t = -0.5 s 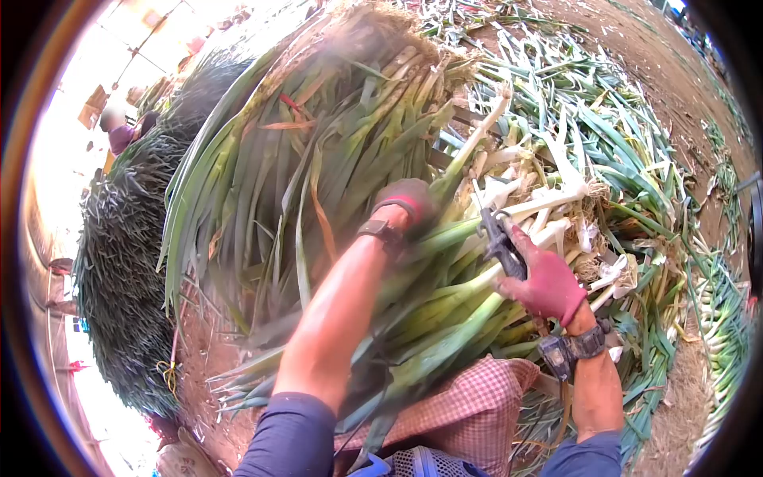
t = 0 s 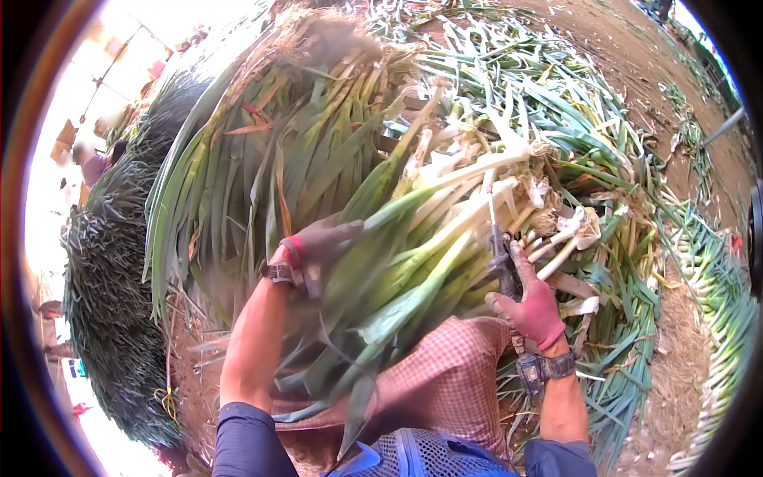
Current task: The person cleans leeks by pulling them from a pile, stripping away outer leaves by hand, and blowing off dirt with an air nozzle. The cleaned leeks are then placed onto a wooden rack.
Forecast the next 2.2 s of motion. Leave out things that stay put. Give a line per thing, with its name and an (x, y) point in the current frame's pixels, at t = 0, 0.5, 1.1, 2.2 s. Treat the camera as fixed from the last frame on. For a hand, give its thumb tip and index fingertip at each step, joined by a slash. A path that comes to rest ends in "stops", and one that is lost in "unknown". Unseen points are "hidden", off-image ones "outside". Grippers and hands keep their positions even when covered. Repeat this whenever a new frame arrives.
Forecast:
black air nozzle: (504, 265) (543, 362) hidden hidden
bunch of cleaned leeks: (411, 250) (419, 272) (425, 261) (424, 240)
left hand: (364, 223)/(359, 217) (377, 241)/(365, 230) (367, 237)/(364, 234) (408, 187)/(394, 174)
right hand: (491, 297)/(514, 240) (525, 383)/(559, 345) (529, 305)/(535, 297) (484, 269)/(470, 266)

